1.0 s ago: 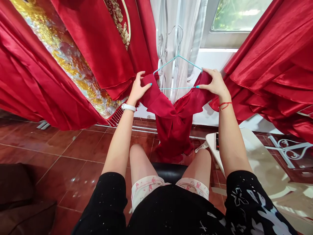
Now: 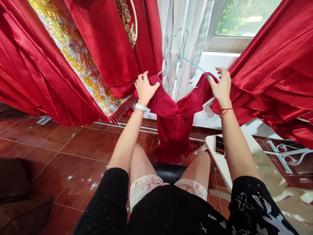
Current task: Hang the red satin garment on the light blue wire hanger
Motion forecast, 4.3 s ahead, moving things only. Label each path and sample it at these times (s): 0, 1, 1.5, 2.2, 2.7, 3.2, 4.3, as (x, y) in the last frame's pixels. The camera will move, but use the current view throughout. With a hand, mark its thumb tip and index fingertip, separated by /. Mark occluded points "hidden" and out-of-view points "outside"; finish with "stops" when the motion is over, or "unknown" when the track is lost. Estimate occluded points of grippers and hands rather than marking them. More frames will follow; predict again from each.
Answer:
red satin off-shoulder dress: (177, 121) (176, 121) (175, 119) (173, 123) (173, 130) (173, 132) (169, 129)
left hand: (158, 85)/(151, 72) (156, 80)/(154, 75) (139, 92)/(143, 88) (139, 96)/(141, 93) (146, 102)/(147, 98) (145, 100)/(144, 102) (154, 84)/(153, 83)
right hand: (206, 79)/(212, 70) (208, 73)/(206, 72) unknown

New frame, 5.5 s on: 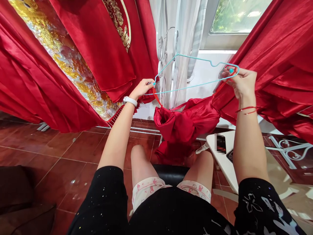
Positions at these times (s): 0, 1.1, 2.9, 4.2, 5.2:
red satin off-shoulder dress: (183, 127) (174, 125) (178, 123) (179, 119) (170, 116)
left hand: (154, 86)/(153, 87) (150, 125)/(148, 127) (154, 85)/(154, 83) (155, 85)/(156, 83) (145, 89)/(143, 89)
right hand: (226, 72)/(228, 71) (212, 79)/(204, 75) (214, 101)/(212, 103) (205, 77)/(206, 73) (152, 88)/(154, 94)

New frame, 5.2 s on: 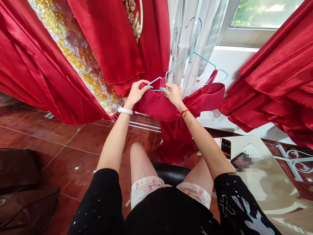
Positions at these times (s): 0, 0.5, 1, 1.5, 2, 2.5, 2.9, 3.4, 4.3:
red satin off-shoulder dress: (177, 116) (180, 118) (185, 116) (190, 114) (190, 116) (184, 118) (185, 118) (184, 112) (184, 121)
left hand: (153, 85)/(151, 85) (173, 78)/(170, 79) (171, 74)/(167, 81) (171, 74)/(167, 82) (171, 74)/(167, 83) (171, 74)/(169, 79) (172, 74)/(169, 79) (168, 76)/(167, 80) (216, 89)/(220, 82)
right hand: (160, 85)/(162, 91) (188, 83)/(186, 78) (233, 87)/(233, 87) (242, 66)/(239, 63) (241, 61)/(239, 59) (212, 73)/(219, 59) (219, 71)/(215, 67) (222, 72)/(217, 74) (225, 65)/(221, 69)

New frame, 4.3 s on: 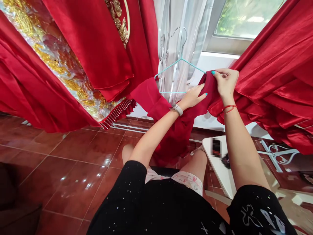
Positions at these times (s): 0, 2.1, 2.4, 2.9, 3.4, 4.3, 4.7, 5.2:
red satin off-shoulder dress: (175, 124) (170, 117) (174, 117) (176, 126) (171, 127) (170, 131) stops
light blue wire hanger: (181, 70) (176, 73) (179, 71) (186, 74) (173, 90) stops
left hand: (204, 92)/(207, 86) (160, 93)/(153, 78) (148, 80)/(152, 78) (146, 80)/(150, 79) (143, 93)/(146, 94) (153, 100)/(149, 91) (152, 100)/(148, 93) (150, 99)/(148, 95)
right hand: (211, 71)/(207, 74) (198, 78)/(200, 72) (206, 76)/(208, 78) (220, 84)/(223, 88) (200, 97)/(203, 99) (194, 103)/(196, 94) (193, 99)/(197, 94) (195, 99)/(196, 96)

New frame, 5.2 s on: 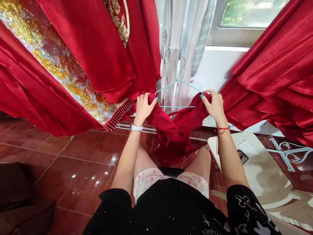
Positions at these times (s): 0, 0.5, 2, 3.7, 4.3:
red satin off-shoulder dress: (176, 132) (180, 125) (179, 119) (176, 134) (169, 133)
light blue wire hanger: (179, 89) (187, 64) (182, 69) (178, 70) (179, 70)
left hand: (154, 100)/(151, 96) (148, 72)/(150, 77) (148, 80)/(147, 80) (145, 104)/(144, 104) (138, 98)/(137, 96)
right hand: (200, 98)/(201, 94) (223, 73)/(219, 76) (224, 78)/(219, 72) (210, 104)/(210, 101) (195, 93)/(201, 84)

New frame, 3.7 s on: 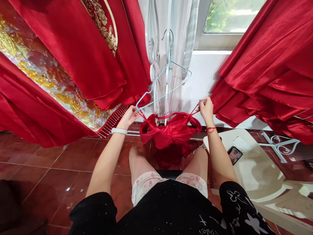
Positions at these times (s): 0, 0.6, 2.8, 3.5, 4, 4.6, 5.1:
red satin off-shoulder dress: (171, 136) (164, 136) (175, 127) (171, 129) (173, 129) (171, 130) (168, 132)
left hand: (138, 109)/(137, 109) (130, 103)/(129, 101) (148, 88)/(145, 89) (140, 119)/(136, 119) (145, 115)/(143, 110) (140, 130)/(140, 128) (135, 116)/(133, 112)
right hand: (201, 105)/(201, 101) (186, 95)/(191, 87) (196, 74)/(201, 72) (201, 81)/(200, 81) (194, 82)/(198, 81) (195, 82)/(199, 82) (197, 84)/(199, 84)

